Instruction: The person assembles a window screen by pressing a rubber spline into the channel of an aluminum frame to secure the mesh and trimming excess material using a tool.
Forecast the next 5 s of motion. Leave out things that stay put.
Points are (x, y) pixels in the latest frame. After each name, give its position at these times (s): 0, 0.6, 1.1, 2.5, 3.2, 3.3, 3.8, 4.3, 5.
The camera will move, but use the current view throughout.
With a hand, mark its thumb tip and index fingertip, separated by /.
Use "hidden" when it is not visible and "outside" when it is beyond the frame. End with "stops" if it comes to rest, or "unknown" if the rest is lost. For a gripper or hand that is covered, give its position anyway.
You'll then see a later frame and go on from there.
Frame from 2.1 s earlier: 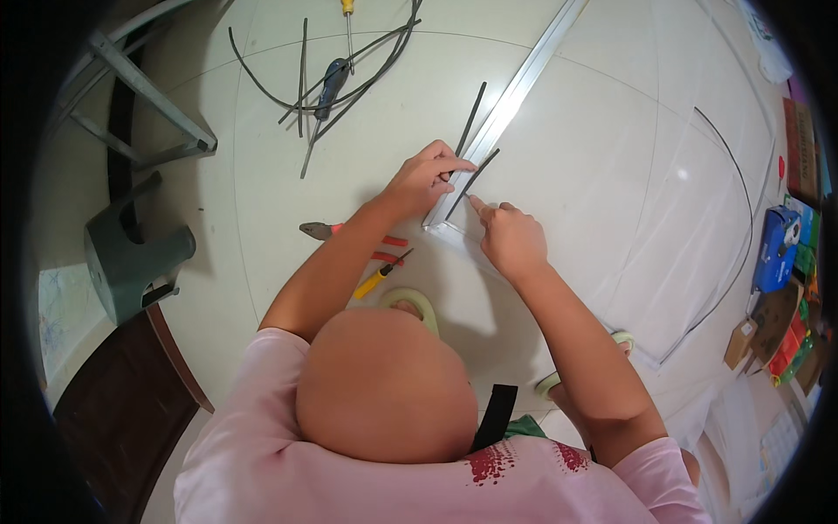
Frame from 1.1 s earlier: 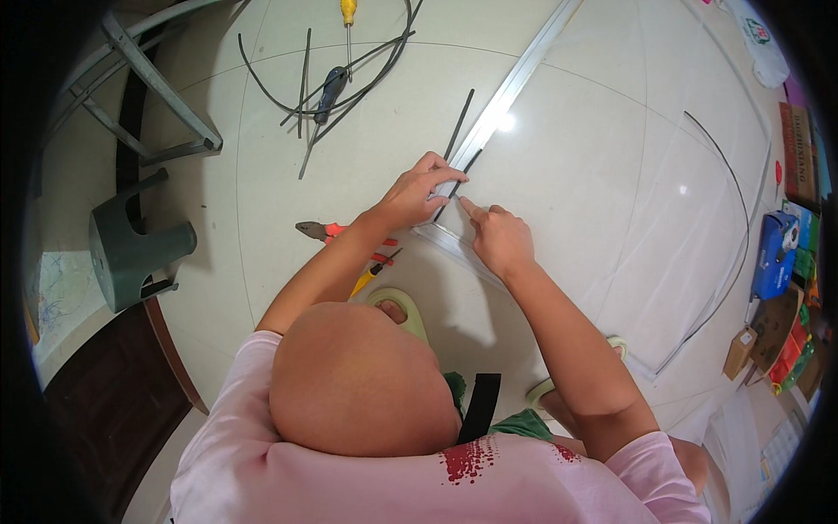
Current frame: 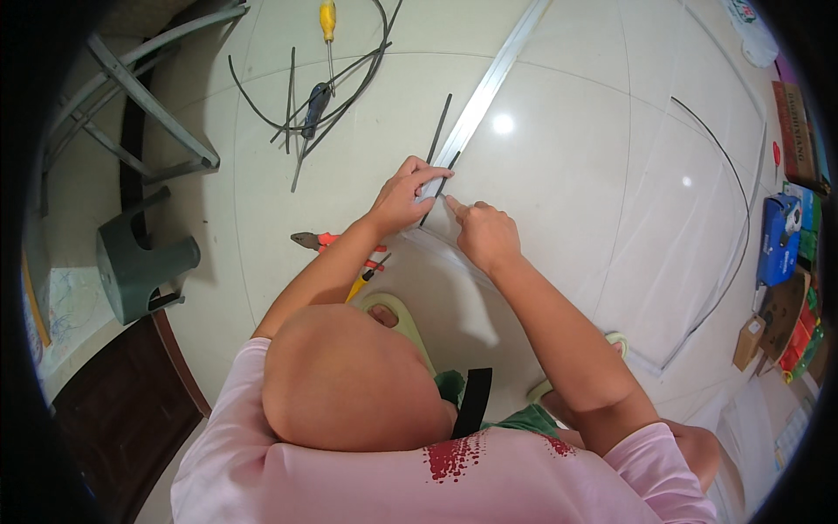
purple-handled metal tool: (445, 198) (444, 196) (445, 192) (447, 187) (450, 182) (450, 184) (454, 180) (450, 180) (435, 185)
left hand: (427, 199)/(449, 176) (430, 199)/(448, 176) (432, 196)/(452, 171) (431, 193)/(452, 168) (433, 190)/(455, 162) (433, 191)/(455, 161) (438, 189)/(455, 161) (424, 170)/(433, 153) (416, 190)/(414, 188)
right hand: (467, 232)/(452, 201) (466, 229)/(449, 198) (467, 225)/(449, 197) (469, 223)/(451, 190) (474, 217)/(454, 186) (474, 216)/(454, 184) (481, 215)/(460, 184) (477, 214)/(454, 183) (460, 219)/(439, 188)

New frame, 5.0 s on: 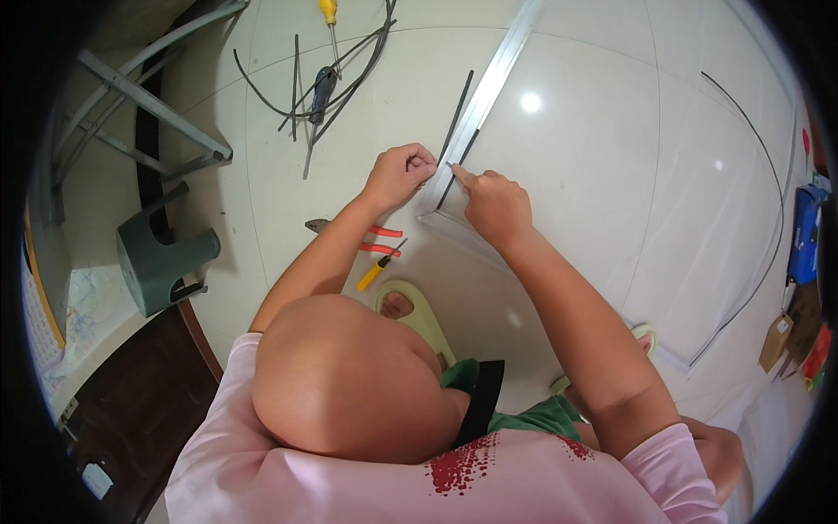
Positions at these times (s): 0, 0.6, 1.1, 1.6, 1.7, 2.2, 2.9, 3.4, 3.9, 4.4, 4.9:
purple-handled metal tool: (453, 166) (473, 164) (472, 162) (470, 162) (471, 164) (477, 161) (477, 156) (478, 152) (478, 152) (479, 146) (482, 142)
left hand: (434, 172)/(432, 169) (458, 156)/(457, 143) (460, 165)/(472, 145) (460, 165)/(471, 145) (459, 165)/(471, 143) (458, 165)/(471, 142) (459, 161)/(471, 139) (459, 162)/(475, 135) stops
right hand: (480, 202)/(458, 169) (496, 198)/(479, 168) (499, 195)/(478, 164) (491, 197)/(475, 162) (494, 199)/(477, 163) (502, 190)/(480, 162) (503, 191)/(482, 159) (501, 189)/(482, 154) (502, 183)/(482, 152) (504, 176)/(483, 149) (509, 176)/(489, 144)

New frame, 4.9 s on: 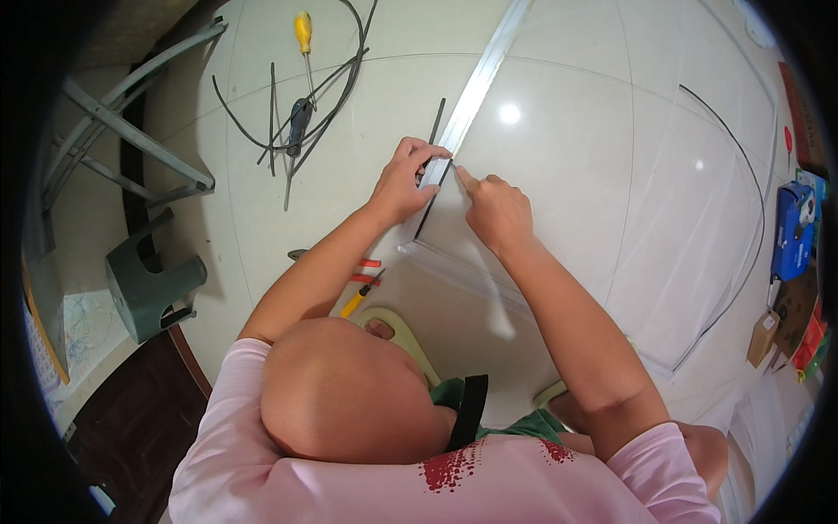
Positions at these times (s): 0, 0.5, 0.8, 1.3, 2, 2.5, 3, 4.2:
short black rubber spline: (432, 138) (432, 138) (432, 138) (428, 150) (360, 159) stops
purple-handled metal tool: (456, 170) (456, 169) (457, 169) (456, 174) (459, 172) (467, 190) (454, 219) (452, 235)
left hand: (434, 192)/(447, 158) (435, 191)/(445, 156) (434, 187)/(441, 153) (411, 174)/(406, 167) (439, 185)/(422, 172) (443, 178)/(429, 162) (446, 182)/(432, 164) (414, 240)/(405, 223)
right hand: (483, 203)/(462, 172) (478, 207)/(462, 171) (479, 201)/(460, 168) (482, 203)/(461, 174) (478, 204)/(466, 169) (467, 208)/(469, 168) (464, 241)/(459, 184) (441, 243)/(456, 258)

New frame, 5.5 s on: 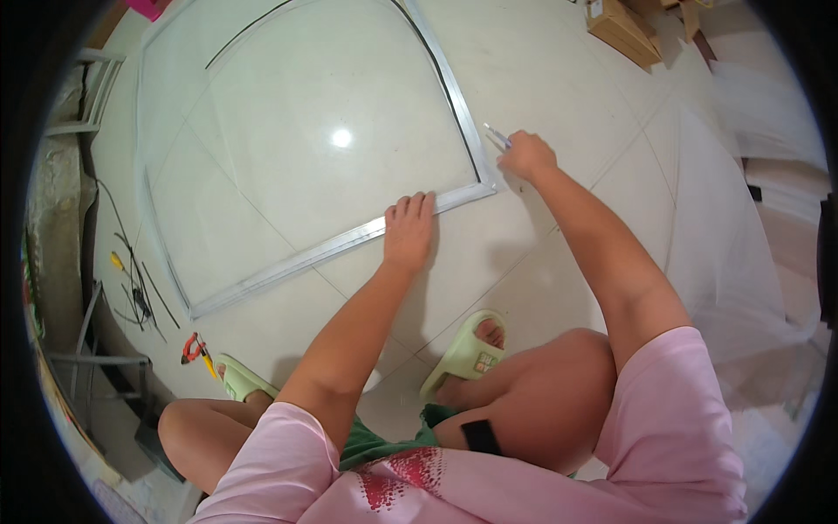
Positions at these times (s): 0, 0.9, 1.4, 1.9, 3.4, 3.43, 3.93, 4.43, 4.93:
long black rubber spline: (395, 4) (395, 4) (379, 29) (382, 27) (401, 51) stops
purple-handled metal tool: (500, 138) (458, 182) (458, 179) (458, 169) (467, 166) (469, 164) (487, 169) (485, 174) (470, 174)
translucent screen mesh: (281, 124) (281, 124) (281, 124) (281, 124) (279, 145) (281, 146) (277, 157) (286, 155) (282, 140)
left hand: (423, 225)/(430, 197) (435, 235)/(428, 205) (434, 233)/(426, 196) (435, 233)/(425, 196) (416, 236)/(413, 211) (415, 238)/(411, 215) (374, 233)/(383, 243) (364, 245)/(373, 259) (443, 224)/(449, 199)
right hand: (506, 159)/(510, 154) (448, 204)/(462, 206) (446, 203)/(456, 206) (445, 190)/(456, 193) (454, 193)/(469, 188) (455, 193)/(470, 187) (466, 192)/(479, 191) (456, 201)/(468, 198) (465, 198)/(477, 198)

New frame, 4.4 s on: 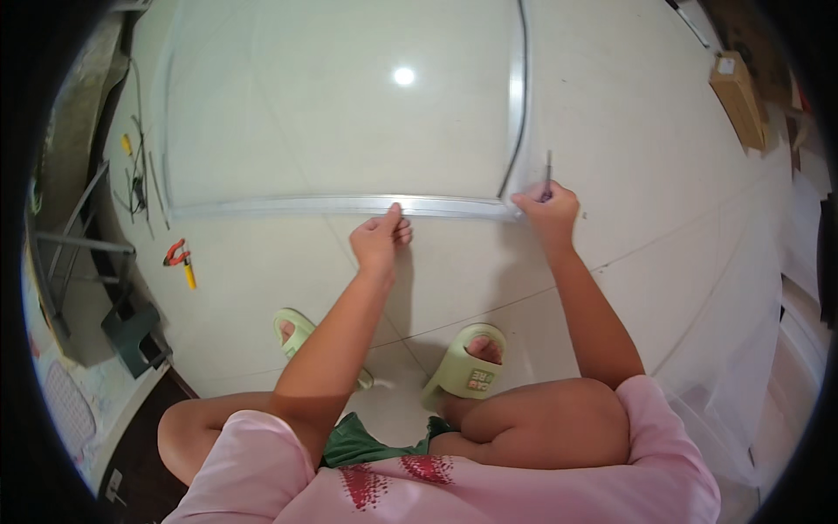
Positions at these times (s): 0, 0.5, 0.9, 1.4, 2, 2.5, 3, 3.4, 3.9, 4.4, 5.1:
long black rubber spline: (521, 10) (521, 10) (521, 10) outside outside outside outside outside outside outside outside
purple-handled metal tool: (547, 181) (530, 174) (527, 185) (537, 181) (523, 190) (531, 193) (525, 203) (522, 199) (531, 197) (556, 185) (516, 193)
translucent screen mesh: (334, 76) (348, 52) (343, 44) (355, 10) (348, 14) (359, 18) (366, 26) (368, 27) (342, 42) (343, 47) (332, 60)
left hand: (383, 207)/(388, 227) (480, 218)/(498, 194) (474, 204)/(507, 187) (510, 123)/(554, 109) (494, 118)/(505, 112) (497, 118)/(510, 108) (503, 114)/(512, 106) (468, 178)/(492, 182) (468, 196)/(499, 175) (479, 195)/(505, 166) (475, 179)/(505, 169)
right hand: (504, 197)/(518, 199) (515, 199)/(528, 203) (514, 199)/(525, 202) (520, 199)/(524, 200) (499, 199)/(506, 197) (496, 206)/(508, 210) (493, 218)/(504, 224) (494, 217)/(507, 223) (494, 216)/(512, 222) (522, 197)/(532, 199) (493, 202)/(498, 206)

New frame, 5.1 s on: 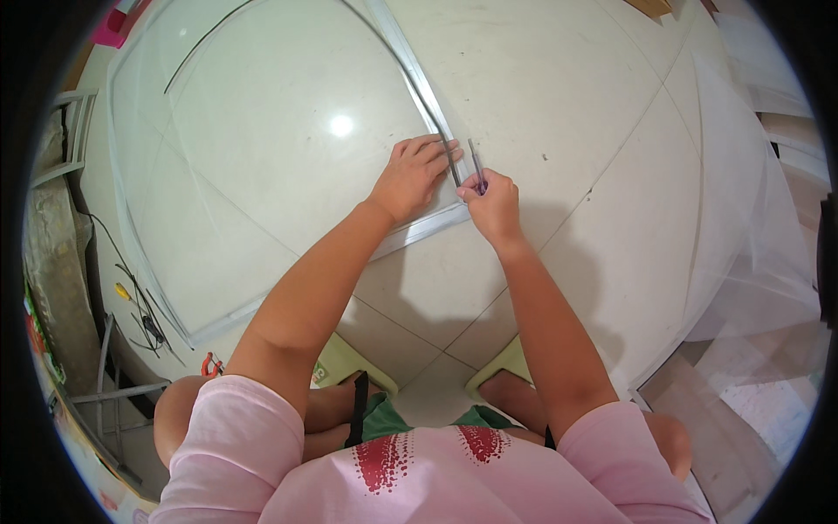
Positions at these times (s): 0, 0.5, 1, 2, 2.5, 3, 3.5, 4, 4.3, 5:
long black rubber spline: (344, 4) (362, 12) (365, 17) (366, 13) (365, 12) (365, 14) (361, 13) (360, 14) (363, 15) (368, 18)
purple-handled metal tool: (478, 170) (475, 182) (482, 180) (485, 185) (466, 224) stops
left hand: (437, 177)/(458, 155) (453, 178)/(444, 163) (455, 172)/(441, 165) (448, 186)/(445, 171) stops
right hand: (462, 188)/(469, 189) (459, 197)/(469, 194) (466, 200)/(470, 193) (467, 201)/(478, 202) (464, 242)/(470, 213) stops

